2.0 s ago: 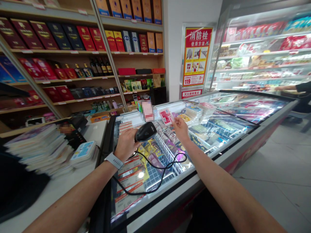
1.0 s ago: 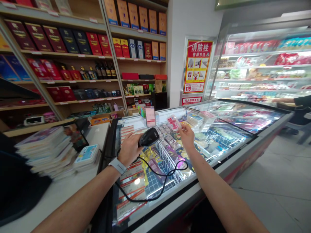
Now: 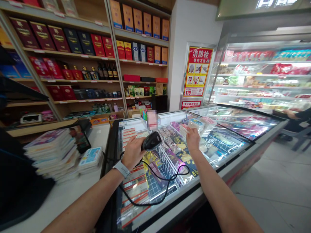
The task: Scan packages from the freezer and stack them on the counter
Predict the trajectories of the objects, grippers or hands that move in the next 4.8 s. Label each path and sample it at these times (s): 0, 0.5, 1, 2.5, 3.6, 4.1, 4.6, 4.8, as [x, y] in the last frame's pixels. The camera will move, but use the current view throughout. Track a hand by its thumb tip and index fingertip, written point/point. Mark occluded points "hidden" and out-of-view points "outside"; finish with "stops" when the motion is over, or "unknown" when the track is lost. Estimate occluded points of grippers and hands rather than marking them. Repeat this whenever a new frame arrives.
black corded barcode scanner: [151, 141] [151, 142] [151, 142] hidden [154, 143] [154, 144] [158, 141] [147, 146]
clear package with blue label: [90, 157] [90, 157] [90, 157] [90, 157] [85, 160] [96, 145] [124, 131] [136, 126]
right hand: [189, 134]/[187, 130] [189, 133]/[188, 133] [189, 133]/[188, 129] [117, 147]/[116, 142] [92, 162]/[89, 161] [101, 149]/[101, 145] [130, 134]/[128, 131] [142, 130]/[142, 126]

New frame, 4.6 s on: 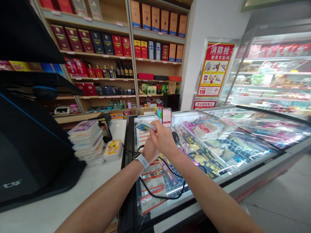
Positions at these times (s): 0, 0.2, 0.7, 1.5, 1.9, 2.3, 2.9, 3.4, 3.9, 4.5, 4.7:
black corded barcode scanner: [174, 138] [164, 142] [169, 140] stops
clear package with blue label: [145, 126] [157, 122] [183, 121] [187, 129] [188, 129] [188, 129] [187, 131] [188, 131] [191, 133] [189, 136] [188, 136]
right hand: [151, 129]/[150, 126] [163, 126]/[163, 122] [188, 127]/[190, 125] [191, 132]/[192, 132] [193, 132]/[196, 127] [195, 132]/[194, 127] [189, 135]/[190, 130] [193, 132]/[194, 131] [195, 134]/[196, 127] [191, 138]/[192, 130] [190, 140]/[191, 136]

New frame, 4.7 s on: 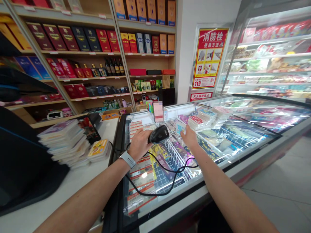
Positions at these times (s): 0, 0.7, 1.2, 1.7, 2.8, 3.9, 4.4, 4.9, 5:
clear package with blue label: [180, 128] [181, 123] [180, 122] [178, 120] stops
right hand: [182, 132]/[184, 129] [184, 128]/[185, 126] [185, 125]/[186, 123] stops

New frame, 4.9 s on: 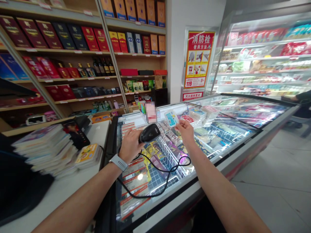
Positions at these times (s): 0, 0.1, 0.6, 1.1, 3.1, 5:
clear package with blue label: [172, 119] [172, 119] [174, 120] [186, 117] stops
right hand: [176, 124]/[178, 122] [177, 124]/[179, 122] [179, 122]/[181, 120] [192, 121]/[188, 118] unknown

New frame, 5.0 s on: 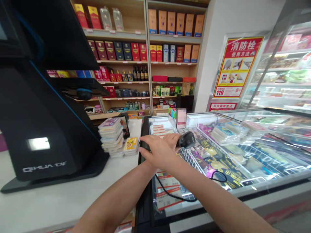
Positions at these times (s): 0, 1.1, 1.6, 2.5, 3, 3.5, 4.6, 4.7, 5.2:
clear package with yellow label: [131, 144] [128, 147] [137, 138] [212, 126] [215, 132] [215, 133] [210, 133] stops
right hand: [140, 149]/[139, 140] [133, 152]/[132, 149] [145, 137]/[145, 139] [209, 130]/[215, 127] [216, 136]/[219, 134] [219, 136]/[218, 135] [213, 139]/[214, 136] stops

